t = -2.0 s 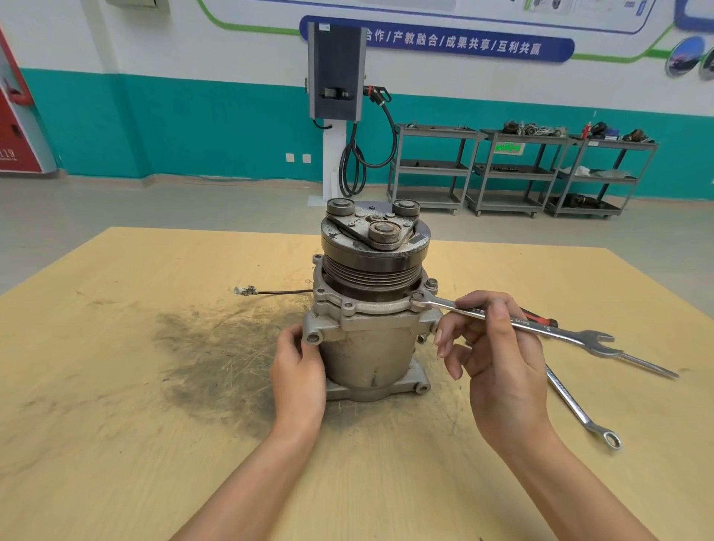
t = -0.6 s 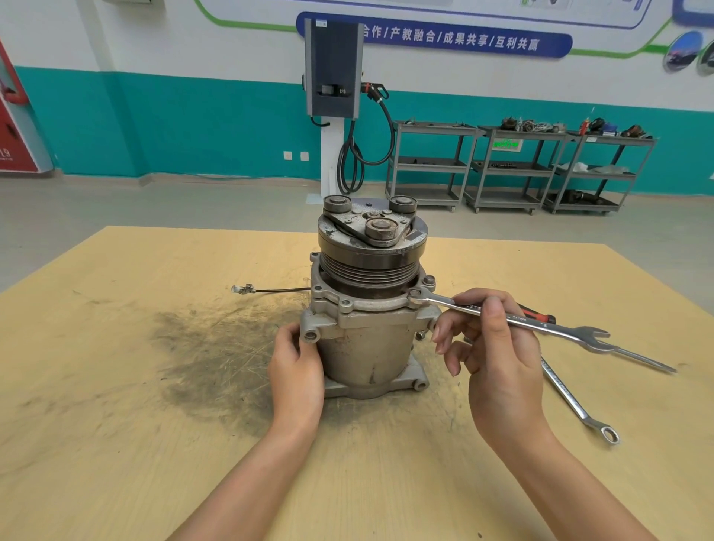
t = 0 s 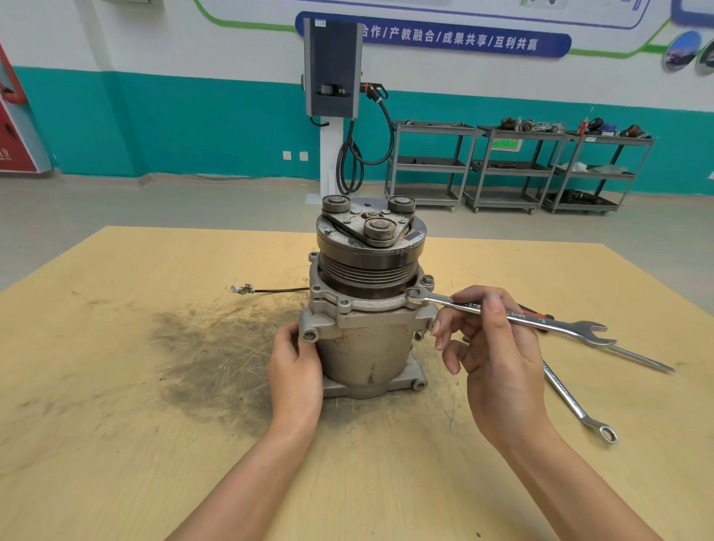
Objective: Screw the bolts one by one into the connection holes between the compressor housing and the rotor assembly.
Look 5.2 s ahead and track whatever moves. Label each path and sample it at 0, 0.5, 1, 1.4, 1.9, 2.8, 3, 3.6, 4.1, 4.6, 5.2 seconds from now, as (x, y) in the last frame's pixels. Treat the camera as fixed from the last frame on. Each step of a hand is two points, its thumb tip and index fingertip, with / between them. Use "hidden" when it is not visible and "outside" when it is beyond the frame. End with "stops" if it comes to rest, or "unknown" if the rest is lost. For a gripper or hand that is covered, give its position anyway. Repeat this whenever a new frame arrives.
open-end wrench: (514, 317) (514, 319) (514, 326) (533, 289) (538, 365) (520, 373) stops
hex bolt: hidden hidden hidden hidden hidden hidden hidden hidden hidden (451, 249) (429, 265)
left hand: (304, 326)/(314, 316) (304, 327)/(313, 315) (304, 326)/(313, 314) (304, 330)/(312, 313) (304, 330)/(306, 316) (311, 351)/(287, 332) (318, 349)/(279, 340) (279, 323)/(267, 292) (294, 326)/(288, 296) (294, 330)/(293, 298) (298, 328)/(298, 298)
right hand: (484, 297)/(454, 304) (482, 297)/(454, 306) (474, 305)/(451, 310) (479, 274)/(457, 282) (510, 345)/(494, 336) (430, 275)/(434, 263) (430, 252)/(409, 251) (448, 257)/(435, 258) (417, 320)/(410, 320) (448, 244)/(444, 232) (424, 261)/(429, 251)

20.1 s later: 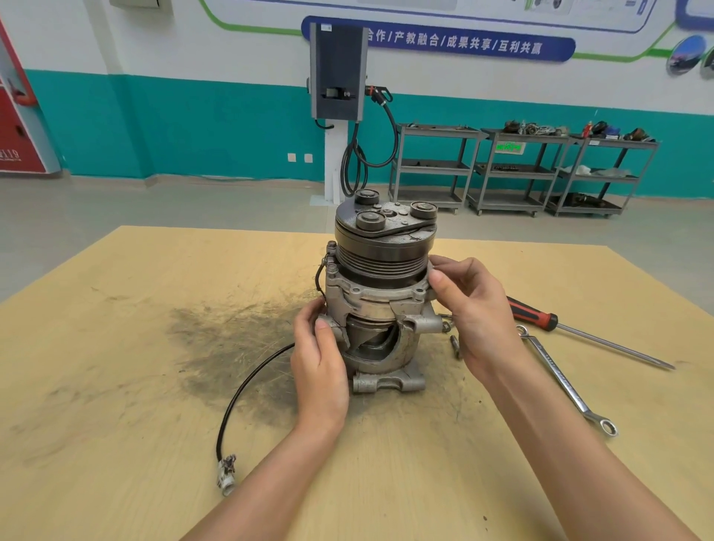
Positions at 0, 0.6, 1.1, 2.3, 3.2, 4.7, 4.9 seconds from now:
open-end wrench: hidden hidden hidden (517, 273) (538, 278) (465, 247) (505, 261)
right hand: (427, 272)/(433, 272) (432, 271)/(433, 269) (445, 272)/(442, 268) (511, 273)/(502, 275) (517, 260)/(490, 264) (460, 231)/(448, 254) (488, 247)/(462, 267)

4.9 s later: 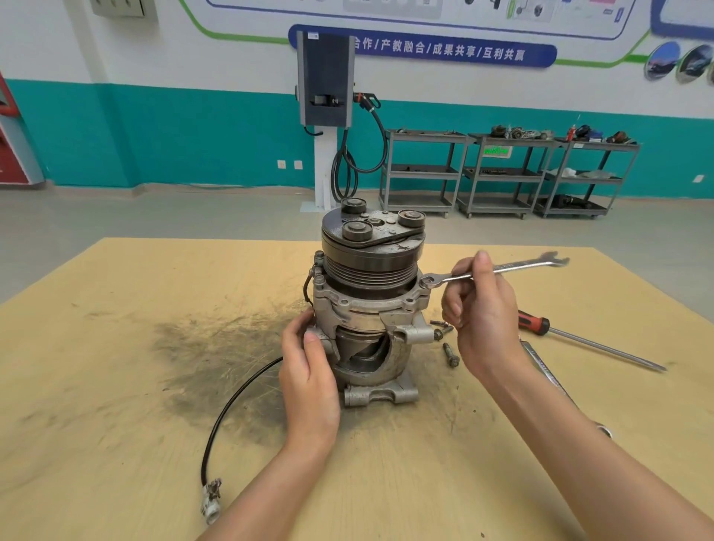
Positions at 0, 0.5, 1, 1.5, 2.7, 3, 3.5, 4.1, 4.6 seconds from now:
open-end wrench: (495, 269) (514, 303) (502, 280) (489, 270) (483, 273) (492, 283) (496, 291) (521, 261) (502, 278)
right hand: (478, 254)/(452, 275) (480, 278)/(454, 288) (489, 260)/(450, 276) (477, 253)/(451, 270) (466, 257)/(447, 274) (474, 266)/(452, 279) (474, 274)/(450, 284) (495, 243)/(473, 255) (479, 260)/(455, 276)

